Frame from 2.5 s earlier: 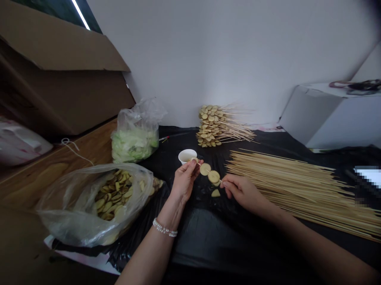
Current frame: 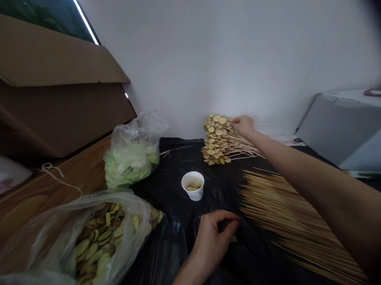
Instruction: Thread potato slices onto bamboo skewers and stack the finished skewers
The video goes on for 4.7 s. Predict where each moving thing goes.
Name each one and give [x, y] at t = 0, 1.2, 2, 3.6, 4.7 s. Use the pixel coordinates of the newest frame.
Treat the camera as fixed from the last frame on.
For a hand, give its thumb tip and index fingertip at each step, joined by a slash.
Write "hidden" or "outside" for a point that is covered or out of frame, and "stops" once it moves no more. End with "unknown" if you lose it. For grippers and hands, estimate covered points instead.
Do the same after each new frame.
white paper cup with green print: [193, 186] [193, 186] [193, 186] [193, 186] [232, 196]
left hand: [239, 222]/[242, 221] [217, 201]/[222, 218] [227, 221]/[229, 217] [119, 240]/[121, 217] [236, 205]/[217, 178]
right hand: [231, 124]/[230, 124] [265, 205]/[267, 209] [250, 207]/[251, 208] [250, 208]/[248, 206] [245, 216]/[245, 187]

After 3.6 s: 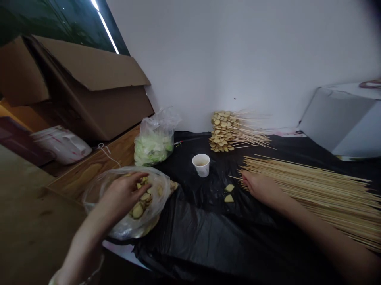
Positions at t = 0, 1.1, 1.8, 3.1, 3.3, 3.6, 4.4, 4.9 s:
white paper cup with green print: [201, 165] [230, 168] [231, 177] [235, 167] [235, 169] [208, 160] [203, 164] [203, 164]
bamboo skewer: [246, 180] hidden hidden [250, 179] [250, 180] [251, 181] [252, 180] [255, 178]
left hand: [153, 186]/[152, 176] [231, 171]/[218, 155] [216, 170]/[229, 169] [219, 167]/[223, 172] [226, 171]/[226, 173] [204, 163]/[202, 159] [194, 155]/[194, 153] [221, 171]/[231, 172]
right hand: [245, 180]/[244, 180] [239, 182]/[241, 163] [245, 178]/[235, 165] [242, 176]/[243, 157] [240, 177]/[242, 159] [240, 176]/[241, 159] [239, 177]/[242, 160] [243, 173]/[246, 167]

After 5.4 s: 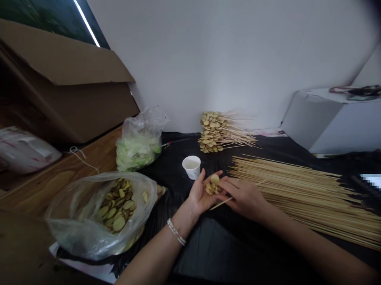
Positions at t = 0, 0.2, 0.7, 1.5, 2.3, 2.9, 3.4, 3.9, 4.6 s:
bamboo skewer: [237, 196] [235, 199] [236, 192] [236, 193] [238, 188] [239, 174] [236, 178] [236, 179] [234, 184]
handful of potato slices: [213, 186] [215, 188] [218, 190] [218, 189] [214, 189] [206, 184] stops
round potato slice: hidden hidden hidden hidden [219, 179] [207, 176] [207, 173] stops
left hand: [206, 170]/[222, 173] [209, 171]/[227, 174] [210, 172]/[228, 176] [211, 171]/[228, 176] [218, 178]/[217, 176] [207, 171]/[210, 174] [207, 170]/[209, 173] [206, 170]/[208, 172] [210, 171]/[207, 174]
right hand: [219, 195]/[216, 183] [217, 198]/[211, 184] [222, 195]/[220, 192] [221, 195]/[219, 186] [222, 185]/[223, 179] [235, 176]/[228, 172] [233, 180]/[226, 178] [233, 181]/[226, 179] [228, 183]/[228, 189]

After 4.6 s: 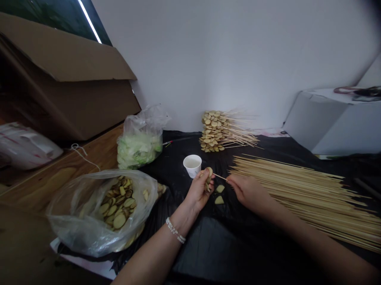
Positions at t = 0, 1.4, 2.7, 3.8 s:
left hand: [211, 170]/[208, 173] [214, 170]/[216, 176] [211, 169]/[211, 173] [215, 172]/[217, 178]

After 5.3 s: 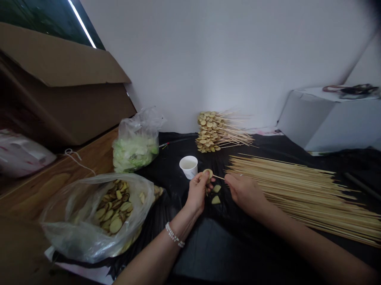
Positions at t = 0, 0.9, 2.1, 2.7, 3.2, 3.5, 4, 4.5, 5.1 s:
bamboo skewer: [232, 182] [232, 187] [231, 181] [231, 181] [230, 185] [229, 181] [224, 182] [225, 181] [230, 173]
handful of potato slices: [208, 188] [212, 190] [206, 186] [207, 187] [209, 189] [206, 186] [212, 189] [215, 193] [207, 186]
round potato slice: [208, 173] [212, 176] [206, 172] [207, 173] [209, 174] [206, 172] [214, 176] [216, 178] [223, 169]
left hand: [209, 171]/[213, 176] [214, 174]/[216, 179] [207, 169]/[210, 174] [209, 171]/[212, 177] [211, 171]/[214, 176] [208, 169]/[210, 174] [215, 173]/[219, 180] [220, 176]/[222, 183] [211, 180]/[216, 173]
right hand: [229, 182]/[226, 187] [227, 182]/[229, 192] [232, 182]/[229, 186] [230, 183]/[228, 189] [226, 182]/[226, 191] [227, 181]/[227, 187] [225, 182]/[224, 190] [228, 184]/[226, 188] [231, 174]/[231, 180]

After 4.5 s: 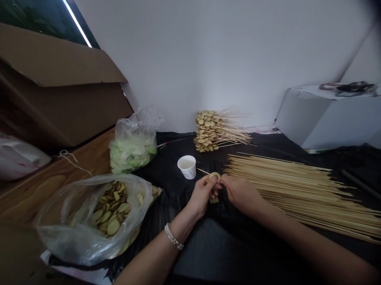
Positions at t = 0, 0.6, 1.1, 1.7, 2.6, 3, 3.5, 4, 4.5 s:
bamboo skewer: [223, 180] [228, 172] [229, 173] [231, 175] [230, 180] [230, 182] [229, 181] stops
handful of potato slices: [213, 192] [205, 186] [205, 186] [201, 185] [200, 186] [201, 186] [201, 186] [201, 187] hidden
round potato slice: [214, 177] [221, 168] [221, 169] [225, 174] [224, 178] [223, 180] [220, 178] stops
round potato slice: hidden [210, 178] [207, 175] [204, 171] stops
left hand: [217, 175]/[220, 182] [209, 179]/[214, 172] [207, 175]/[209, 173] [203, 172]/[205, 172] [203, 173]/[201, 172] [204, 173]/[202, 174] [205, 173]/[202, 175] [206, 173]/[203, 175] [204, 170]/[204, 172]
right hand: [226, 183]/[224, 187] [228, 173]/[229, 180] [228, 173]/[229, 180] [233, 176]/[236, 185] [232, 180]/[238, 189] [233, 182]/[236, 190] [232, 184]/[230, 188] [227, 183]/[228, 190] [227, 180]/[227, 188]

